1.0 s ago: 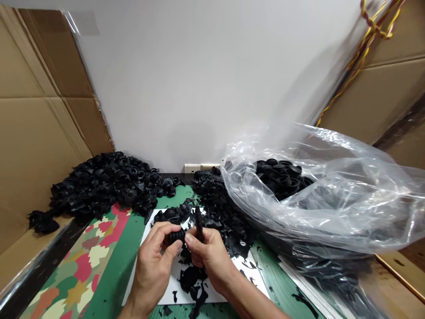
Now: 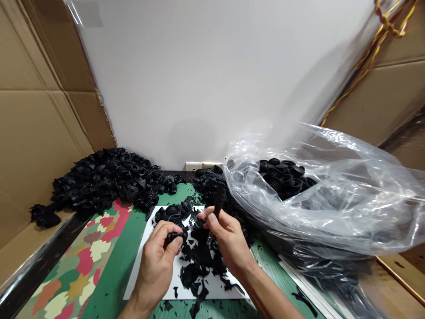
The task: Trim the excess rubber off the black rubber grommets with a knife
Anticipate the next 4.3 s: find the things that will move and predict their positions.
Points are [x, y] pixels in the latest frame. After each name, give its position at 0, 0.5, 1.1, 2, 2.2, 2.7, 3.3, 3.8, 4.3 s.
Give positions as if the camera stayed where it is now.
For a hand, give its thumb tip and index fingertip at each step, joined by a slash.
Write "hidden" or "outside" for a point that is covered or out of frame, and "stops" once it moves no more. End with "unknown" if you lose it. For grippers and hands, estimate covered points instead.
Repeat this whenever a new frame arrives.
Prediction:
black-handled trimming knife: [216, 211] [217, 223] [214, 235] [215, 225] [215, 227] [229, 216] [213, 219] [201, 225] [202, 222]
black ribbed rubber grommet: [175, 237] [177, 238] [181, 244] [180, 242] [179, 242] [181, 243] [183, 240] [182, 238] [185, 236]
left hand: [179, 234]/[181, 234] [179, 236]/[184, 236] [186, 241]/[188, 242] [185, 242]/[188, 239] [184, 242]/[188, 238] [186, 242]/[188, 240] [185, 242]/[187, 236] [187, 242]/[188, 229] [188, 240]/[186, 228]
right hand: [207, 214]/[200, 218] [197, 229]/[195, 228] [202, 225]/[197, 230] [198, 229]/[196, 231] [196, 230]/[194, 234] [211, 215]/[208, 220] [201, 217]/[202, 233] [188, 232]/[193, 241] [189, 227]/[193, 239]

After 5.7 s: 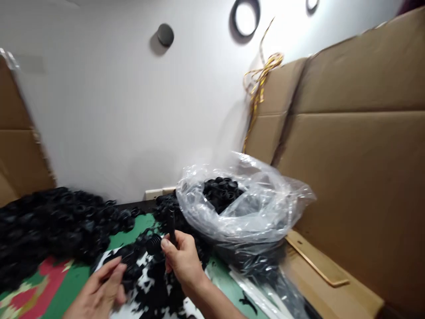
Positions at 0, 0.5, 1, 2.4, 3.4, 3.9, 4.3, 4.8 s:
black-handled trimming knife: [173, 230] [231, 178] [184, 230] [154, 272] [163, 260] [176, 246] [157, 271] [171, 246]
black ribbed rubber grommet: hidden hidden hidden [134, 286] [127, 287] [122, 286] [123, 283] [122, 288]
left hand: [128, 274]/[122, 261] [94, 255]/[105, 265] [127, 256]/[121, 260] [130, 287]/[119, 304] [129, 288]/[117, 284] [121, 284]/[109, 289] [123, 285]/[110, 292] [119, 284]/[110, 295]
right hand: [160, 238]/[166, 249] [227, 184]/[228, 189] [166, 235]/[167, 236] [147, 267]/[142, 277] [141, 267]/[138, 276] [153, 252]/[152, 258] [137, 277]/[134, 283] [156, 249]/[156, 255]

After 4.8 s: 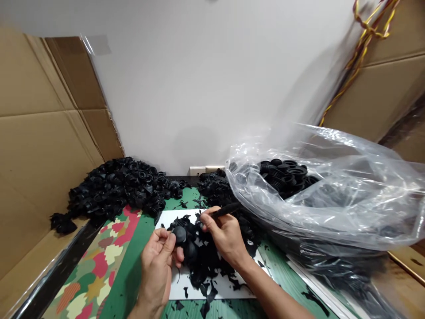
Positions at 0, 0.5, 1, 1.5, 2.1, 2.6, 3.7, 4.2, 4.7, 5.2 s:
black-handled trimming knife: [219, 213] [199, 227] [195, 215] [199, 198] [208, 220] [191, 231] [185, 207] [208, 224] [189, 246] [227, 221]
black ribbed rubber grommet: [179, 236] [182, 241] [175, 236] [169, 248] [167, 231] [174, 235] [158, 244] [163, 245] [176, 242] [123, 240]
left hand: [177, 232]/[169, 238] [187, 244]/[181, 237] [183, 233]/[177, 233] [179, 244]/[170, 249] [161, 227]/[164, 221] [177, 229]/[169, 228] [152, 238]/[158, 237] [158, 238]/[171, 239] [175, 241]/[175, 240] [141, 239]/[138, 235]
right hand: [205, 212]/[204, 217] [189, 233]/[190, 237] [184, 223]/[187, 226] [192, 203]/[189, 207] [193, 221]/[189, 220] [183, 236]/[179, 238] [180, 210]/[174, 211] [190, 229]/[189, 233] [185, 249]/[185, 257] [206, 221]/[209, 233]

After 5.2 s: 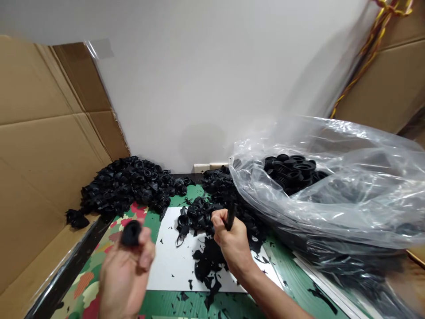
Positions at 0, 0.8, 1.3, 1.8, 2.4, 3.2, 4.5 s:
black-handled trimming knife: [230, 217] [206, 244] [177, 285] [218, 223] [204, 241] [198, 240] [209, 235]
black ribbed rubber grommet: [131, 234] [173, 242] [181, 241] [173, 248] [178, 247] hidden [169, 246]
left hand: [147, 234]/[144, 230] [169, 235]/[172, 230] [179, 235]/[180, 232] [173, 240]/[176, 240] [175, 238]/[181, 244] unknown
right hand: [210, 217]/[212, 229] [200, 239]/[192, 243] [190, 253]/[184, 262] [211, 225]/[211, 231] [190, 244]/[190, 253] [199, 250]/[198, 251] [198, 236]/[204, 244]

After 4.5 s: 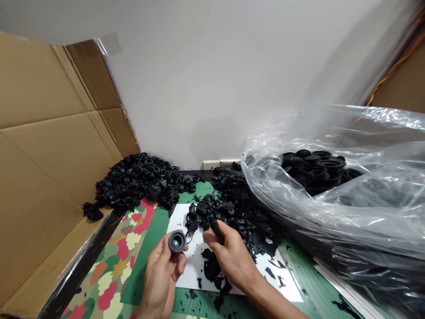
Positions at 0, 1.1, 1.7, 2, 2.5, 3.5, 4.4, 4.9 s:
black-handled trimming knife: [217, 232] [218, 232] [217, 231] [220, 227] [221, 223] [227, 222] [227, 241] [216, 229]
black ribbed rubber grommet: [177, 241] [184, 243] [194, 238] [197, 238] [198, 238] [193, 242] [196, 247] [195, 242]
left hand: [173, 232]/[179, 237] [178, 234]/[185, 232] [197, 243]/[192, 230] [202, 244]/[195, 232] [200, 241]/[198, 229] [195, 240]/[197, 238] [199, 245]/[200, 243] [197, 244]/[198, 236]
right hand: [206, 233]/[213, 241] [209, 234]/[212, 242] [200, 238]/[203, 242] [201, 235]/[209, 245] [202, 232]/[213, 239] [213, 225]/[209, 225] [210, 230]/[207, 236] [202, 228]/[209, 242]

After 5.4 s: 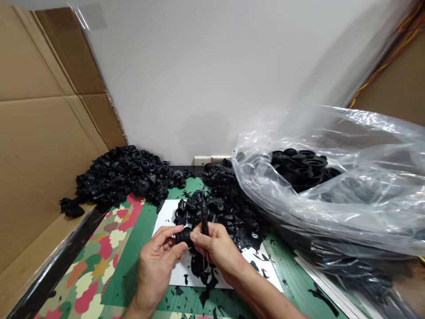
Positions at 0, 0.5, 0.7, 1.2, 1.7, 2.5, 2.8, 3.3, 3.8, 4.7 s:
black-handled trimming knife: [205, 226] [221, 213] [218, 217] [222, 219] [207, 232] [224, 212] [215, 223] [210, 226] [208, 232] [224, 213]
black ribbed rubber grommet: [184, 237] [182, 240] [182, 241] [182, 242] [181, 245] [181, 243] [180, 244] [177, 244] [175, 246] [176, 247]
left hand: [186, 242]/[183, 229] [184, 241]/[184, 233] [183, 241]/[184, 234] [184, 241]/[185, 236] [186, 243]/[188, 239] [185, 243]/[186, 236] [185, 244]/[184, 232] [179, 243]/[180, 237] [177, 243]/[182, 234] [178, 245]/[182, 238]
right hand: [187, 231]/[197, 242] [211, 213]/[203, 212] [203, 222]/[199, 219] [205, 223]/[202, 222] [191, 234]/[188, 237] [212, 210]/[210, 215] [204, 224]/[202, 227] [196, 225]/[199, 237] [190, 238]/[189, 236] [210, 212]/[210, 216]

